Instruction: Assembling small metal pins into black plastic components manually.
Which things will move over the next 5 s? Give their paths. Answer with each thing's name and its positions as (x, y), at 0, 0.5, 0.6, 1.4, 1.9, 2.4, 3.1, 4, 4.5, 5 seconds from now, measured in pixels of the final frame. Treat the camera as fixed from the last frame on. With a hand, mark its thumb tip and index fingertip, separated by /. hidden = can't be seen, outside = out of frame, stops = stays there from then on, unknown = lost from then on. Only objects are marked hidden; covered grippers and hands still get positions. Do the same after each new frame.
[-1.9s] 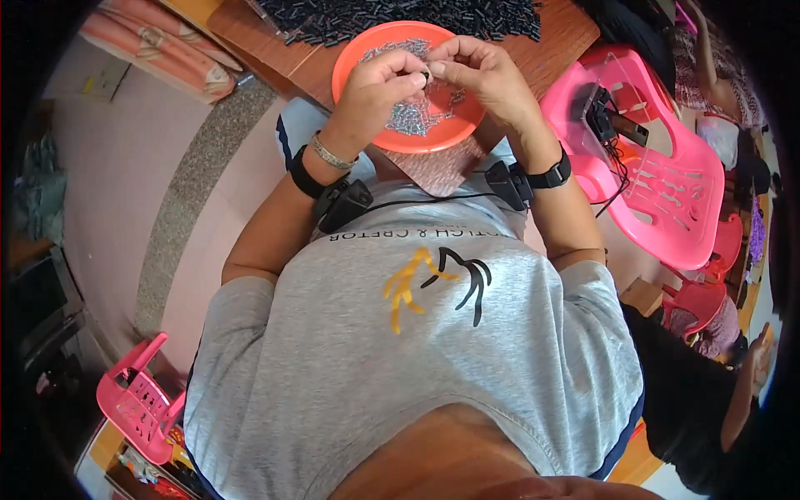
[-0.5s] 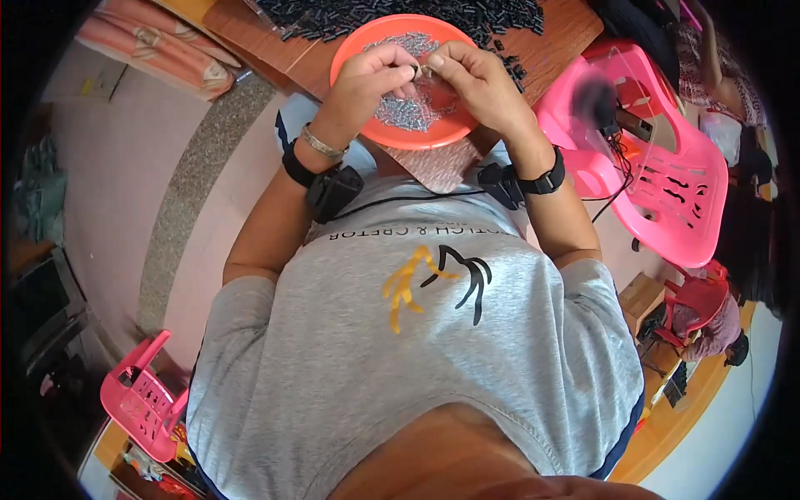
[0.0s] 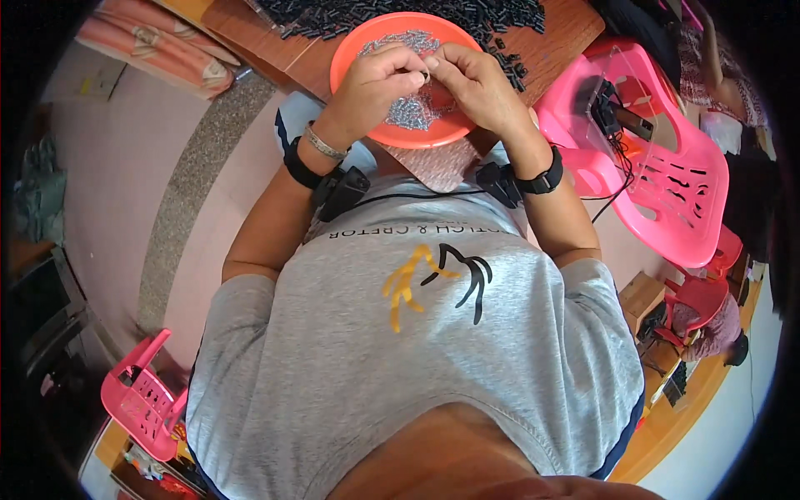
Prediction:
short chain of black plastic links: (424, 76) (409, 69) (415, 71) (426, 82) (428, 79) (420, 76) (430, 91) (429, 80) (425, 88) (394, 62)
left hand: (418, 77)/(422, 78) (400, 62)/(418, 69) (405, 63)/(423, 70) (416, 73)/(430, 83) (417, 73)/(433, 80) (412, 70)/(428, 80) (426, 89)/(430, 96) (425, 82)/(433, 83) (421, 92)/(424, 90) (392, 67)/(399, 64)
right hand: (428, 65)/(432, 76) (433, 69)/(428, 62) (433, 68)/(427, 63) (439, 69)/(434, 60) (440, 68)/(432, 59) (443, 61)/(435, 68) (435, 81)/(440, 80) (439, 64)/(433, 98) (432, 83)/(433, 103) (644, 87)/(669, 41)

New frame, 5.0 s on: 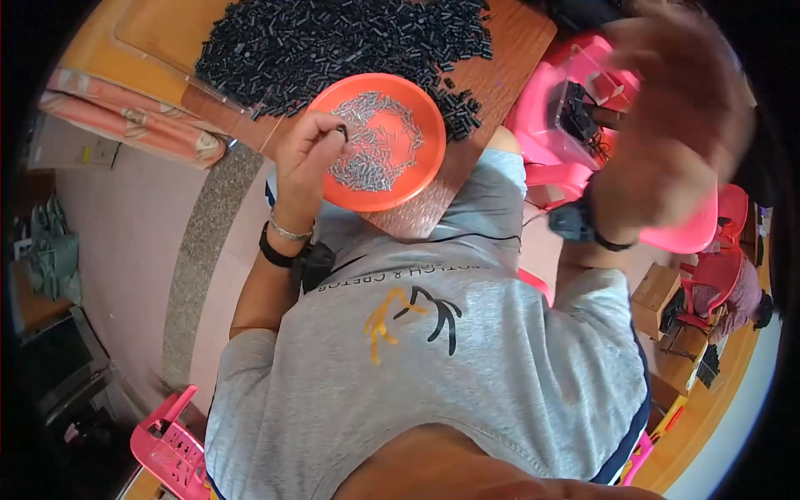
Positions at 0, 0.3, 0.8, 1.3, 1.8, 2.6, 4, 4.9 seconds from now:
short chain of black plastic links: (342, 131) (322, 129) (321, 161) (324, 170) (321, 145) (331, 142) (337, 139) (341, 142)
left hand: (341, 137)/(348, 132) (316, 130)/(327, 130) (320, 166)/(322, 156) (314, 171)/(319, 166) (319, 144)/(328, 142) (325, 144)/(333, 143) (331, 140)/(341, 136) (334, 139)/(345, 141)
right hand: (562, 97)/(583, 29) (589, 84)/(602, 15) unknown

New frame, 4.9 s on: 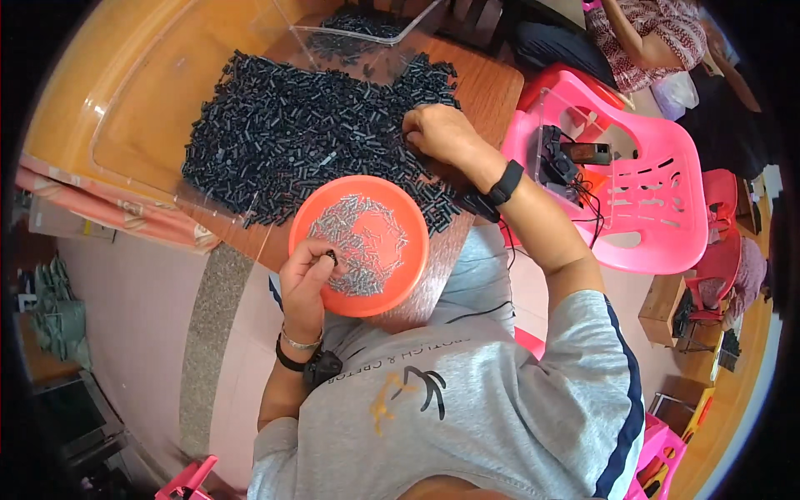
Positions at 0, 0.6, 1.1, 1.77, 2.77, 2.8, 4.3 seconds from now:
short chain of black plastic links: (331, 256) (340, 262) (339, 261) (341, 260) (338, 265) (338, 265) (362, 250)
left hand: (325, 256)/(335, 253) (336, 264)/(343, 261) (335, 263)/(344, 260) (337, 262)/(345, 260) (334, 265)/(342, 262) (333, 266)/(341, 262) (353, 249)/(368, 247)
right hand: (414, 138)/(409, 130) (417, 133)/(416, 125) (411, 130)/(404, 124) (406, 135)/(407, 129) (434, 117)/(432, 110) (436, 116)/(433, 110) (406, 217)/(396, 207)

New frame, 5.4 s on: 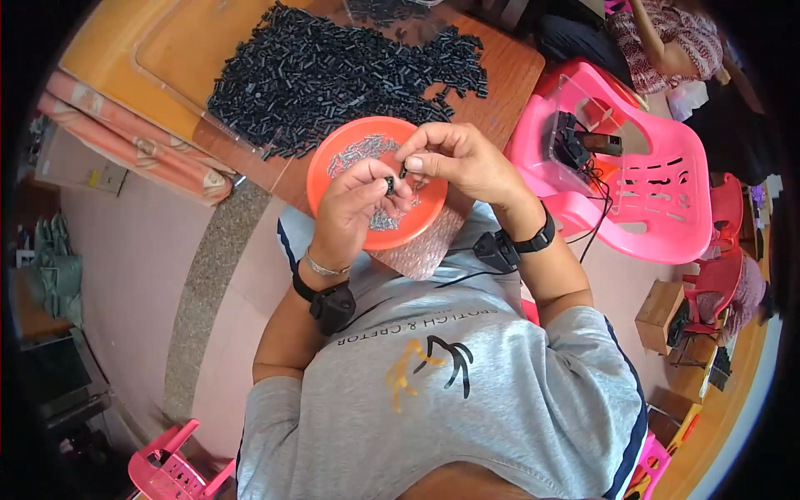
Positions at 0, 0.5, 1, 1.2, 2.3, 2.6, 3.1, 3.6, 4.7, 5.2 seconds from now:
right hand: (410, 161)/(402, 163) (404, 159)/(396, 162) (401, 162)/(396, 165) (402, 164)/(397, 166) (406, 176)/(398, 166) (406, 179)/(400, 170) (404, 178)/(397, 172) (407, 177)/(399, 173) (401, 199)/(399, 172) (403, 197)/(397, 171)

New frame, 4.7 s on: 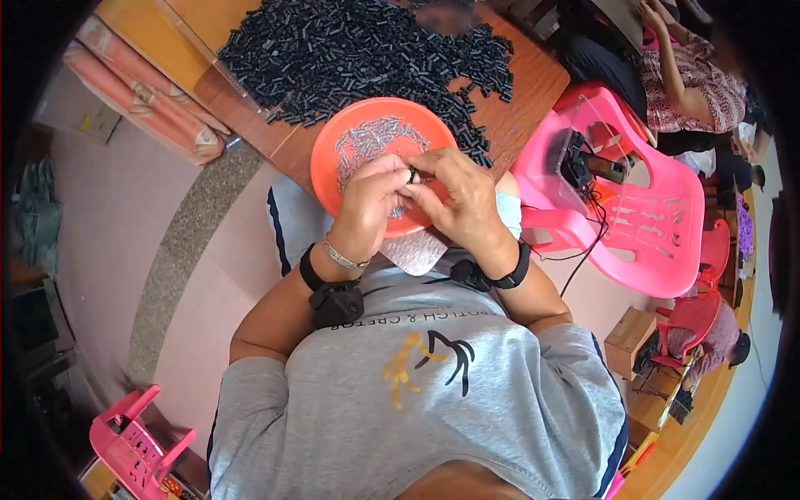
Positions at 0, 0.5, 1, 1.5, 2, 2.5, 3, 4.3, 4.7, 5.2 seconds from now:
left hand: (404, 170)/(415, 177) (403, 168)/(418, 173) (402, 170)/(418, 172) (404, 177)/(416, 187) (402, 174)/(418, 179) (400, 173)/(416, 177) (399, 177)/(413, 178) (359, 163)/(375, 166) (331, 155)/(348, 157) (327, 155)/(345, 157)
right hand: (412, 189)/(416, 161) (413, 187)/(414, 160) (412, 185)/(415, 162) (423, 173)/(414, 169) (419, 187)/(418, 165) (410, 194)/(417, 167) (412, 194)/(413, 172) outside (459, 75)/(458, 63) (443, 66)/(443, 61)

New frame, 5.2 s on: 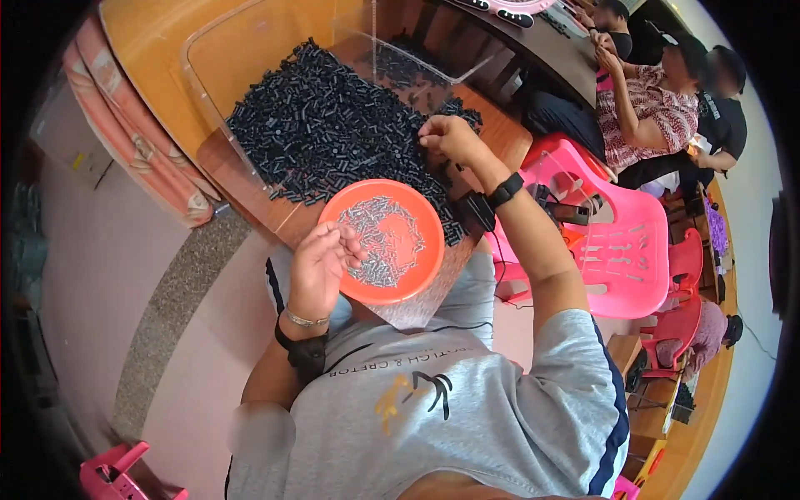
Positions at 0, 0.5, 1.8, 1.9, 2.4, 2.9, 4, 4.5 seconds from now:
small black plastic link: hidden hidden hidden hidden (425, 148) (409, 164) (387, 173) (368, 165)
left hand: (332, 232)/(347, 234) (339, 234)/(354, 238) (339, 239)/(352, 241) (341, 241)/(354, 243) (337, 204)/(352, 207) (399, 159)/(408, 158) (374, 164)/(389, 171) (358, 158)/(372, 169)
right hand: (423, 142)/(422, 138) (432, 135)/(430, 134) (432, 156)/(424, 149) (432, 155)/(424, 149) (432, 153)/(429, 146) (419, 170)/(417, 161) (392, 182)/(384, 163) (414, 193)/(416, 181)

